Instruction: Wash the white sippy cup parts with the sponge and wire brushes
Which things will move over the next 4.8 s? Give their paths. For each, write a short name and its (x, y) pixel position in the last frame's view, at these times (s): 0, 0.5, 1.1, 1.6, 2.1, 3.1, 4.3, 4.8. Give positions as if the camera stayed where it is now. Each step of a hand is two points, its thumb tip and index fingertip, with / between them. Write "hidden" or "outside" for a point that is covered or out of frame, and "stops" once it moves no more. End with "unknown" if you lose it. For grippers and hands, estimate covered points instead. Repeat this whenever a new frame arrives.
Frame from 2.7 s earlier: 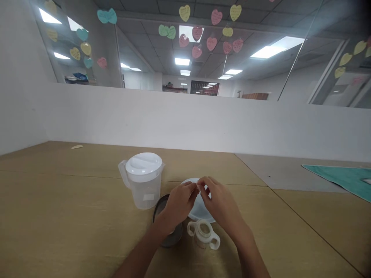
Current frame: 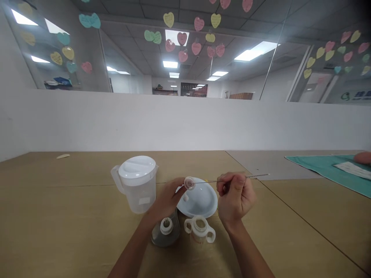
thin wire brush: (232, 179) (216, 169) (220, 170) (213, 170) (228, 176) (226, 188) (198, 179) (216, 178)
right hand: (236, 176)/(222, 183) (212, 171)/(205, 174) (211, 172)/(206, 180) (214, 176)/(210, 163) (221, 172)/(214, 177) (211, 171)/(203, 192) (201, 174)/(195, 185) (193, 179)/(196, 191)

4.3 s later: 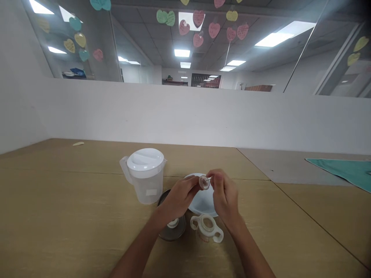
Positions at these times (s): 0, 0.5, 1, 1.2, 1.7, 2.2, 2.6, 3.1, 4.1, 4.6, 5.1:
translucent silicone nipple: (204, 182) (202, 184) (227, 190) (222, 186) (205, 177) (204, 189) (204, 183) (204, 176) (211, 222) (210, 224) (209, 226)
thin wire brush: (211, 178) (233, 180) (262, 182) (241, 179) (311, 194) outside (353, 193) (216, 178) (210, 195) (206, 207) (206, 207)
white screw collar ring: (173, 223) (173, 223) (173, 223) (173, 223) (173, 223) (173, 223) (173, 223) (173, 223) (173, 222) (174, 222) (179, 212)
left hand: (202, 185)/(208, 190) (202, 186)/(204, 194) (214, 194)/(221, 200) (213, 190)/(217, 196) (199, 181)/(203, 184) (202, 190)/(206, 191) (199, 201)/(202, 203) (204, 180)/(207, 182) (206, 213)/(210, 215) (171, 222)/(177, 210) (177, 205)/(178, 207)
right hand: (215, 174)/(206, 184) (205, 178)/(207, 191) (284, 168)/(286, 199) (268, 172)/(252, 189) unknown

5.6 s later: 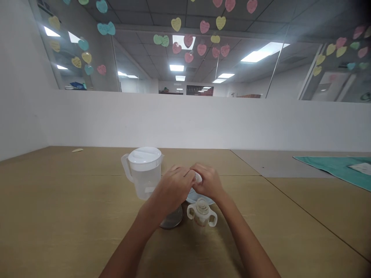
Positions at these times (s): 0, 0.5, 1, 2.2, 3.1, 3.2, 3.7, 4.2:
translucent silicone nipple: (202, 205) hidden hidden (208, 202) (209, 204) (208, 205) (205, 202) (206, 203)
white screw collar ring: (197, 178) (217, 192) (223, 195) (205, 210) (208, 212) (208, 214) stops
left hand: (192, 181)/(192, 187) (205, 195)/(208, 207) (207, 213)/(212, 205) (201, 222)/(199, 199) (205, 222)/(200, 198) (205, 222)/(199, 197) (205, 223)/(196, 196) (205, 223)/(199, 198)
right hand: (192, 179)/(190, 177) (209, 190)/(208, 185) (217, 188)/(219, 186) (209, 208)/(207, 199) (209, 210)/(212, 197) (209, 210)/(212, 198) (214, 214)/(212, 210) (213, 211)/(213, 202)

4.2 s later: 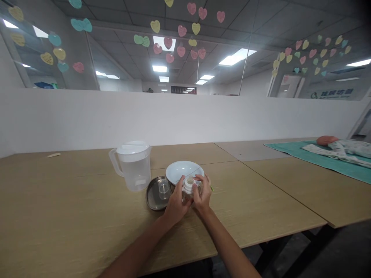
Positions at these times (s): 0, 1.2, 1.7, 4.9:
right hand: (195, 185)/(195, 178) (196, 188)/(192, 186) (197, 184)/(194, 181) (181, 187)/(182, 182)

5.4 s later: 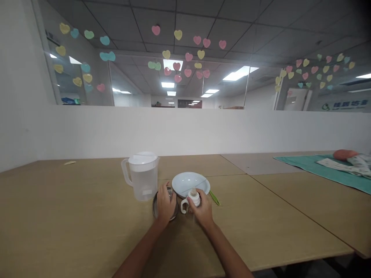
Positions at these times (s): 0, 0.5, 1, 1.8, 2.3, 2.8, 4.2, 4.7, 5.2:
clear sippy cup with white handles: (191, 205) (191, 205) (191, 207) (192, 207) (190, 204) (191, 206) (190, 214) (191, 215) (192, 217)
white screw collar ring: (194, 198) (194, 198) (192, 201) (192, 200) (192, 198) (191, 199) (193, 202) (194, 204) (194, 206)
clear plastic cap: (169, 192) (169, 184) (191, 193) (192, 193) (192, 192) (192, 192) (196, 195) (196, 198) (197, 200)
left hand: (173, 192)/(171, 183) (173, 188)/(168, 183) (189, 201)/(190, 188) (191, 201)/(191, 188) (190, 204)/(181, 183) (192, 210)/(187, 185) unknown
right hand: (190, 198)/(193, 192) (190, 198)/(194, 191) (187, 201)/(196, 184) (187, 199)/(195, 185) (195, 199)/(201, 184) (194, 198)/(196, 187) (194, 206)/(199, 196) unknown

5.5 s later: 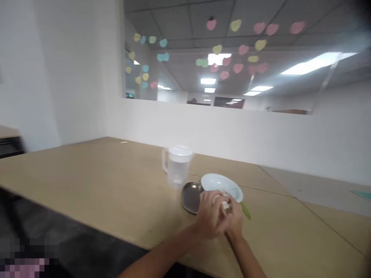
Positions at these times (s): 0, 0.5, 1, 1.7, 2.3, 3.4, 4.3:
clear sippy cup with white handles: (225, 212) (221, 202) (220, 204) (218, 202) stops
translucent silicone nipple: hidden hidden (223, 191) (223, 190) (224, 189) (223, 183) (207, 170)
white screw collar ring: (225, 205) (221, 197) (222, 198) (223, 196) (224, 195) (223, 189) (208, 174)
clear plastic cap: (225, 197) (224, 191) (219, 176) (212, 182) hidden hidden hidden
left hand: (229, 218)/(228, 202) (228, 199)/(228, 187) (223, 181)/(213, 168) (210, 186)/(216, 177) (214, 185)/(219, 187) (227, 199)/(222, 183) (212, 180)/(203, 171)
right hand: (221, 204)/(226, 195) (217, 199)/(227, 187) (216, 198)/(228, 187) (217, 198)/(226, 188) (219, 197)/(226, 189) (218, 198)/(228, 188) (216, 198)/(224, 194)

